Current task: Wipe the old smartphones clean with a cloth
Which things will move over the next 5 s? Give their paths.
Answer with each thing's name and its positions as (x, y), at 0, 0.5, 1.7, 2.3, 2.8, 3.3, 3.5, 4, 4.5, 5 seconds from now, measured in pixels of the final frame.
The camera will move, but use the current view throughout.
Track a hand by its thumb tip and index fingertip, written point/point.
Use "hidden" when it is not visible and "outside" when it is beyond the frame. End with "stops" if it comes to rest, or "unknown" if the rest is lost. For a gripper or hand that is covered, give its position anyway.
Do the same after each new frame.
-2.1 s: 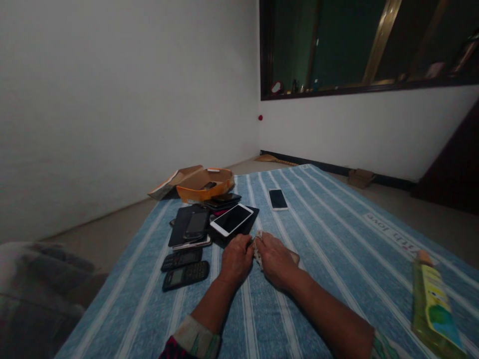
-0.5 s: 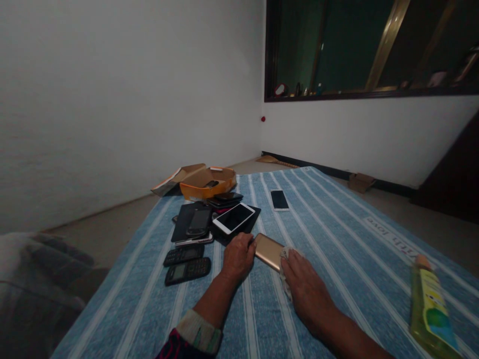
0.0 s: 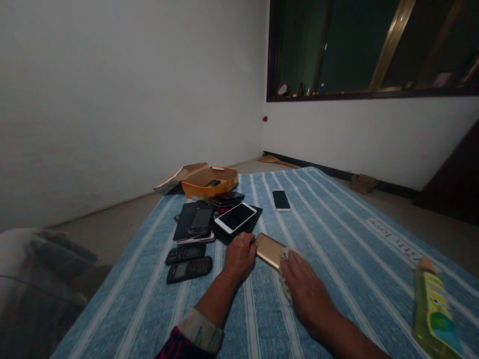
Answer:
gold smartphone: (275, 253) (290, 256) (278, 255) (277, 255) (277, 255) (278, 254) (278, 253) (277, 255) (271, 251) (290, 258)
small grey-white cloth: (286, 268) (260, 248) hidden (288, 268) (288, 271) (292, 270) (282, 272) (290, 273) (278, 264) (258, 245)
right hand: (294, 279)/(279, 260) (264, 255)/(257, 240) unknown

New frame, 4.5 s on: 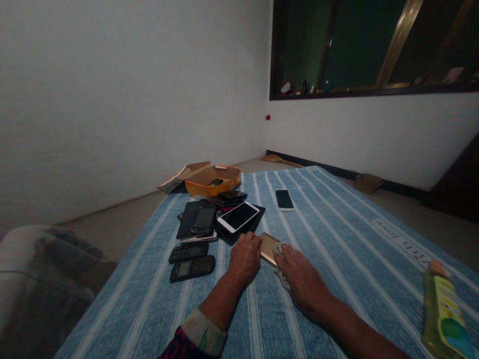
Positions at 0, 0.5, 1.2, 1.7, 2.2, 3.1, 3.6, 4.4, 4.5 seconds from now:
gold smartphone: (274, 250) (293, 258) (277, 253) (296, 256) (273, 249) (276, 252) (278, 253) (267, 246) (269, 248)
small grey-white cloth: (281, 264) (261, 245) (286, 265) (266, 248) (279, 261) (263, 248) (294, 267) (271, 253) (275, 257)
right hand: (290, 274)/(274, 257) (264, 255)/(256, 236) (295, 274)/(280, 255) (271, 263)/(264, 240) (289, 272)/(274, 252) (264, 254)/(257, 238) (299, 278)/(285, 256) (272, 258)/(267, 241) (277, 263)/(271, 245)

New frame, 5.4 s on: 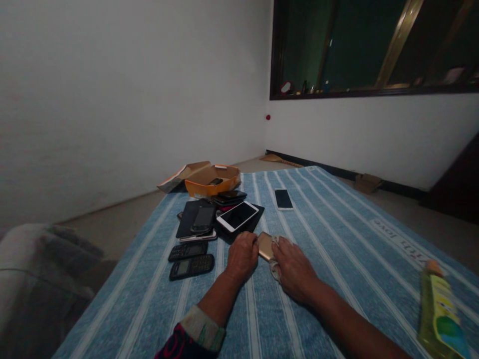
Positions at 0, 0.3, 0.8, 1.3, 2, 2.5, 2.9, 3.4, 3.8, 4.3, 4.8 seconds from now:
gold smartphone: (269, 248) (270, 250) (276, 252) (293, 256) (297, 257) (278, 254) (276, 251) (280, 254) stops
small grey-white cloth: (275, 258) (278, 263) (287, 267) (261, 246) (264, 248) (291, 268) (283, 264) (296, 271) (291, 280) (300, 261) (303, 262)
right hand: (279, 265)/(272, 245) (284, 271)/(273, 250) (294, 278)/(281, 255) (264, 254)/(257, 238) (269, 257)/(264, 244) (295, 274)/(287, 255) (288, 269)/(282, 254) (299, 277)/(294, 260) (299, 278)/(291, 273) (300, 262)/(294, 262) (301, 260)/(295, 260)

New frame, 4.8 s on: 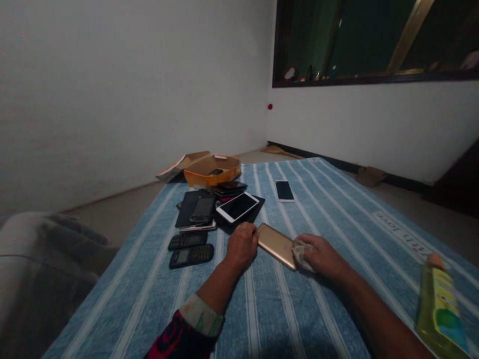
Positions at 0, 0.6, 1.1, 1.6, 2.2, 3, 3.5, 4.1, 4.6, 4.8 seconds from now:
gold smartphone: (277, 246) (278, 246) (280, 247) (280, 246) (279, 246) (278, 246) (280, 248) (288, 246) (264, 240) (264, 242)
small grey-white cloth: (302, 253) (304, 251) (306, 251) (306, 255) (298, 263) (291, 250) (267, 239) (258, 228) (274, 245) (272, 245)
right hand: (300, 251)/(293, 251) (309, 248)/(301, 244) (310, 244)/(308, 244) (313, 256)/(306, 258) (305, 269)/(299, 268) (295, 252)/(291, 253) (273, 249)/(263, 238) (261, 240)/(252, 231) (283, 258)/(268, 241) (283, 260)/(267, 242)

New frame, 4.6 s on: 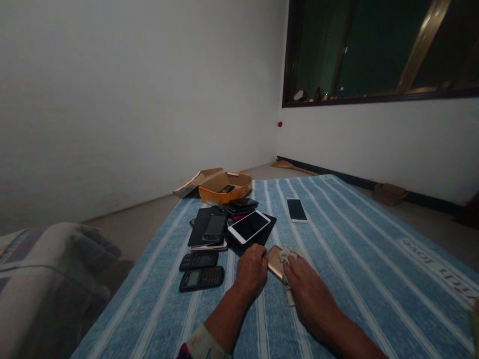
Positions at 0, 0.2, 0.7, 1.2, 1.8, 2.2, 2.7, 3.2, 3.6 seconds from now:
gold smartphone: (278, 263) (279, 265) (278, 264) (278, 264) (281, 265) (308, 274) (285, 268) (306, 276) (272, 262)
small grey-white cloth: (289, 269) (287, 269) (285, 266) (286, 266) (289, 269) (274, 259) (296, 273) (271, 255) (278, 265)
right hand: (299, 286)/(282, 265) (299, 288)/(281, 266) (297, 290)/(282, 265) (297, 289)/(279, 266) (299, 288)/(282, 265) (282, 280)/(269, 255) (309, 296)/(287, 272) (277, 275)/(266, 251) (289, 283)/(272, 263)

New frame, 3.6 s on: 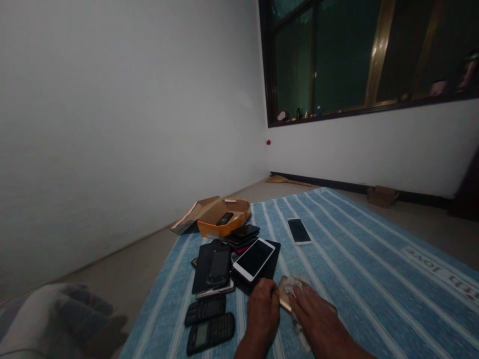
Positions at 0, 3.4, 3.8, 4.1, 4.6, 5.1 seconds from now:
gold smartphone: (287, 296) (303, 307) (300, 305) (294, 299) stops
small grey-white cloth: (293, 297) hidden (329, 303) (317, 292) (320, 299) (316, 291)
left hand: (273, 291)/(279, 295) (319, 337)/(301, 293) (321, 337)/(298, 297) (309, 317)/(288, 289) stops

